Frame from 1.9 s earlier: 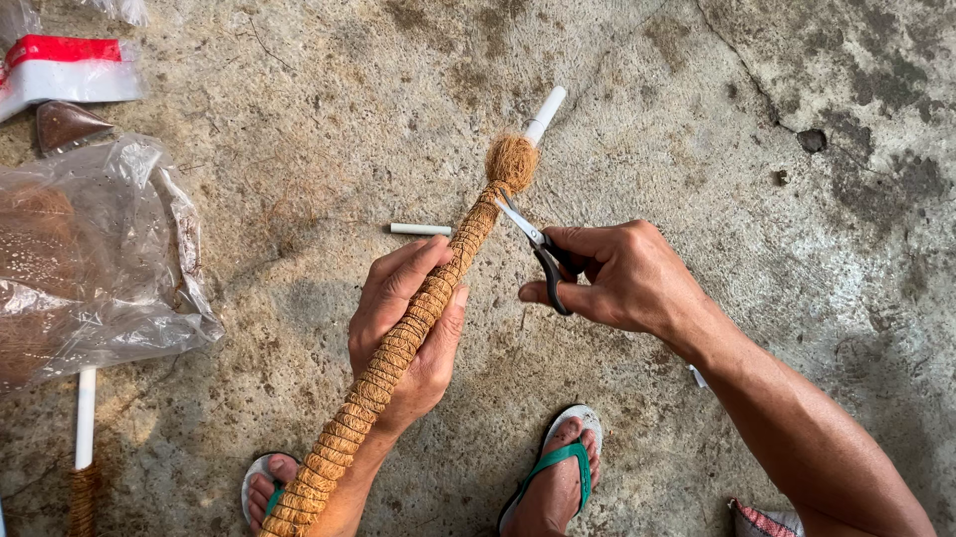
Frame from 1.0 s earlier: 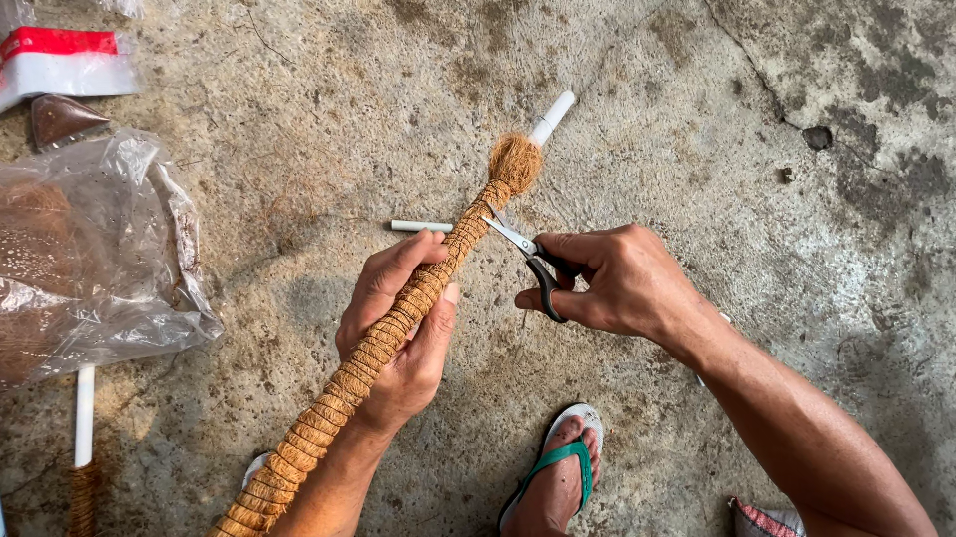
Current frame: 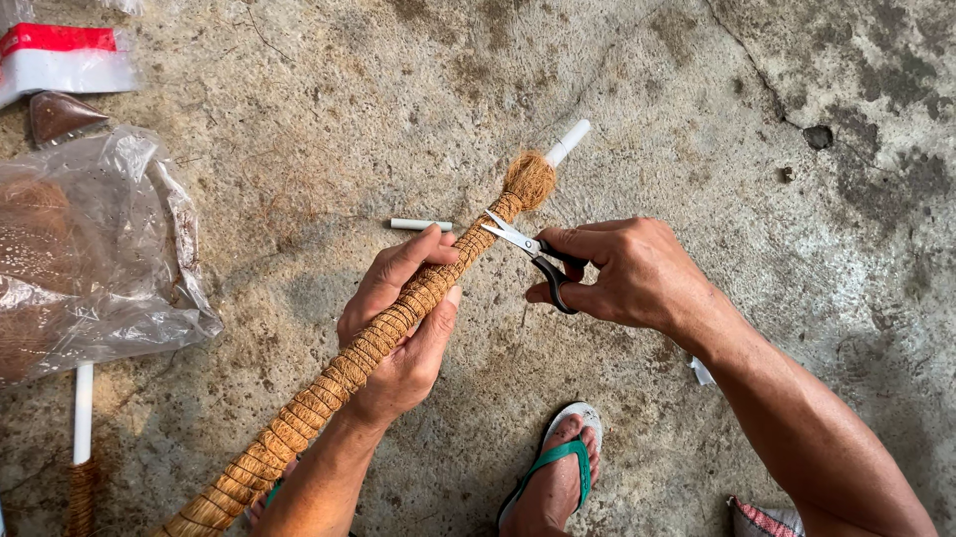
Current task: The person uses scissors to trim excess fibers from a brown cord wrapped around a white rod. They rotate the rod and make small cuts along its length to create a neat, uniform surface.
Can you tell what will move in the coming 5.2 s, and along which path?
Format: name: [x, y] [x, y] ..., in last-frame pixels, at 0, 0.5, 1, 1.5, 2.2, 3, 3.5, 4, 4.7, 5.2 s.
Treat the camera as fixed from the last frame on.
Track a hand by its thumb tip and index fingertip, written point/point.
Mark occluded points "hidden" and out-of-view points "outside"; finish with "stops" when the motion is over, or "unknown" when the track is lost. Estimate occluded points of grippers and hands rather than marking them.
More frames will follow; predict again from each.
white rod wrapped in brown fiber: [373, 343] [374, 344] [376, 344] [407, 348] [402, 349] [335, 308] [335, 309] [328, 304] [342, 315] [342, 320]
left hand: [455, 293]/[436, 232] [453, 292]/[437, 232] [454, 293]/[436, 233] [461, 304]/[468, 251] [465, 297]/[466, 254] [429, 274]/[398, 224] [433, 276]/[404, 228] [426, 272]/[396, 228] [442, 279]/[414, 233] [448, 281]/[423, 236]
right hand: [540, 296]/[540, 241] [552, 283]/[533, 250] [544, 283]/[536, 245] [535, 315]/[533, 253] [537, 286]/[531, 253] [523, 300]/[527, 236] [521, 294]/[519, 235] [515, 301]/[517, 237] [528, 307]/[525, 240] [532, 308]/[528, 239]

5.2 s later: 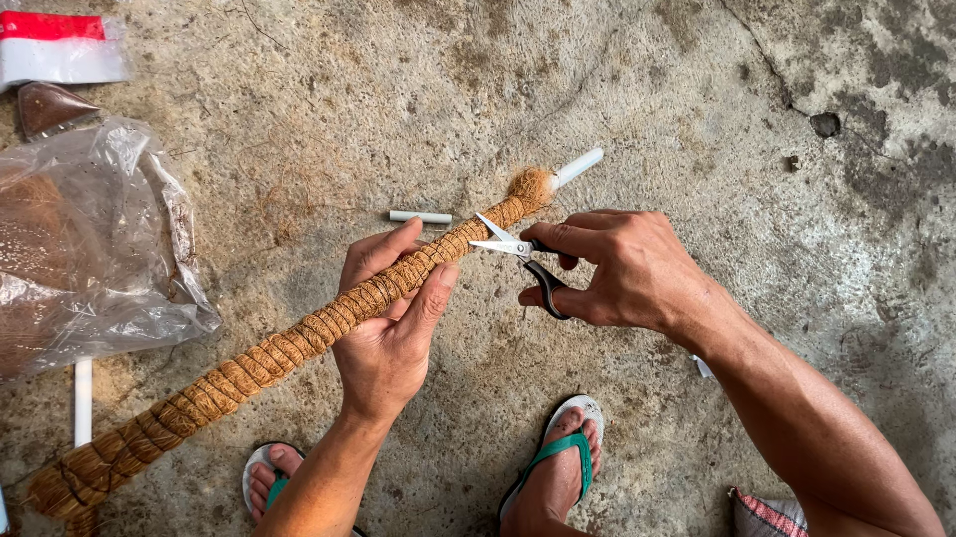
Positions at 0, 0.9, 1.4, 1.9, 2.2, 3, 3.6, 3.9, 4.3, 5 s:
white rod wrapped in brown fiber: [336, 318] [340, 317] [341, 316] [349, 321] [364, 321] [392, 326] [396, 329] [399, 329] stops
black-handled scissors: [530, 252] [520, 267] [517, 265] [518, 264] [524, 251] [528, 262] [529, 260] [520, 268] stops
left hand: [444, 277]/[418, 231] [445, 277]/[419, 231] [444, 274]/[413, 230] [444, 280]/[418, 236] [449, 281]/[423, 236] [458, 281]/[432, 231] [456, 280]/[433, 231] [459, 281]/[436, 229] stops
right hand: [530, 302]/[525, 233] [525, 318]/[519, 253] [517, 315]/[519, 261] [529, 292]/[517, 258] [521, 298]/[527, 244] [524, 317]/[528, 252] [529, 317]/[532, 257] [521, 319]/[523, 262] stops

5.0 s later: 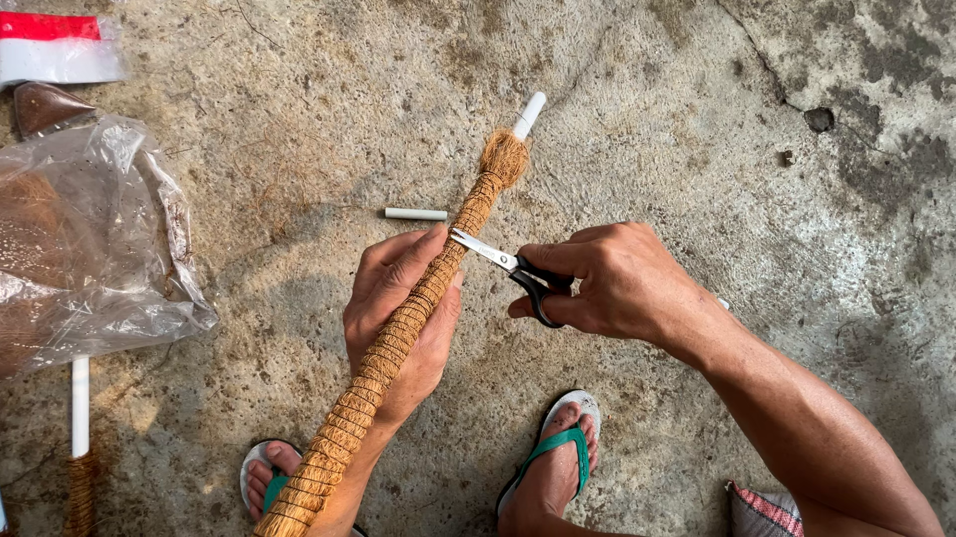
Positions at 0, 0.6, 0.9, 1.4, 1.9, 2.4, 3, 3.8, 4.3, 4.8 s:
white rod wrapped in brown fiber: [399, 333] [341, 307] [326, 300] [332, 308] [362, 308] [380, 321] [387, 324] [383, 320] [380, 317] [389, 320]
black-handled scissors: [517, 267] [535, 234] [525, 247] [516, 251] [532, 241] stops
left hand: [459, 280]/[441, 229] [436, 269]/[406, 229] [421, 264]/[398, 239] [427, 268]/[399, 246] [440, 277]/[411, 250] [456, 280]/[430, 253] [463, 282]/[441, 256] [455, 278]/[436, 254] stops
right hand: [521, 315]/[518, 265] [526, 286]/[535, 231] [514, 299]/[525, 237] [510, 288]/[523, 256] [523, 291]/[537, 236] [533, 276]/[543, 234] [536, 275]/[539, 240] [536, 287]/[546, 240] [537, 284]/[545, 235] [534, 286]/[536, 229]

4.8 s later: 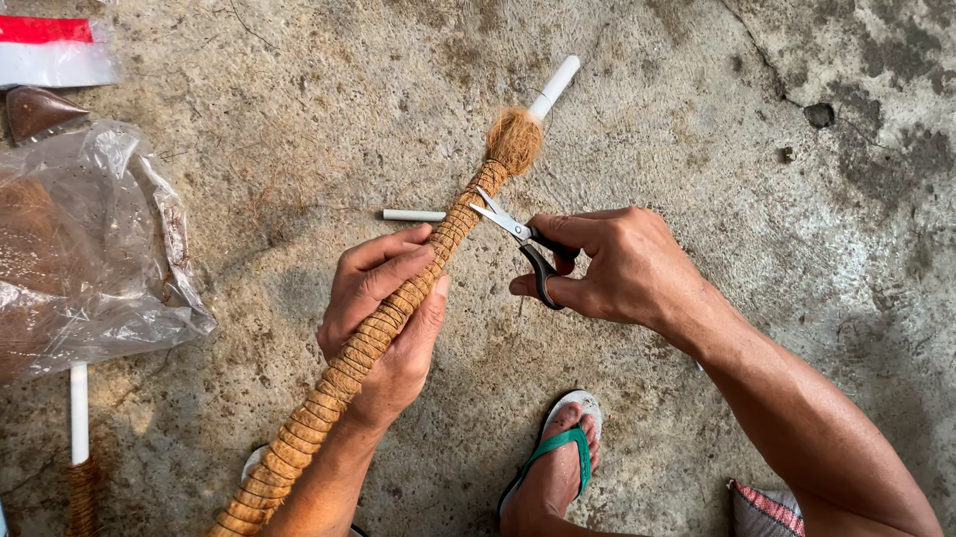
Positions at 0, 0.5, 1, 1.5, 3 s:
white rod wrapped in brown fiber: [384, 321] [380, 314] [360, 317] [381, 317] [392, 321]
black-handled scissors: [530, 239] [540, 219] [523, 227] [546, 210] [521, 248]
left hand: [450, 285]/[432, 255] [441, 281]/[424, 242] [437, 291]/[444, 263] [455, 273]/[441, 241] [459, 267]/[424, 206]
right hand: [531, 286]/[532, 229] [527, 256]/[532, 217] [513, 247]/[514, 205] [527, 242]/[538, 191] [517, 272]/[509, 242]

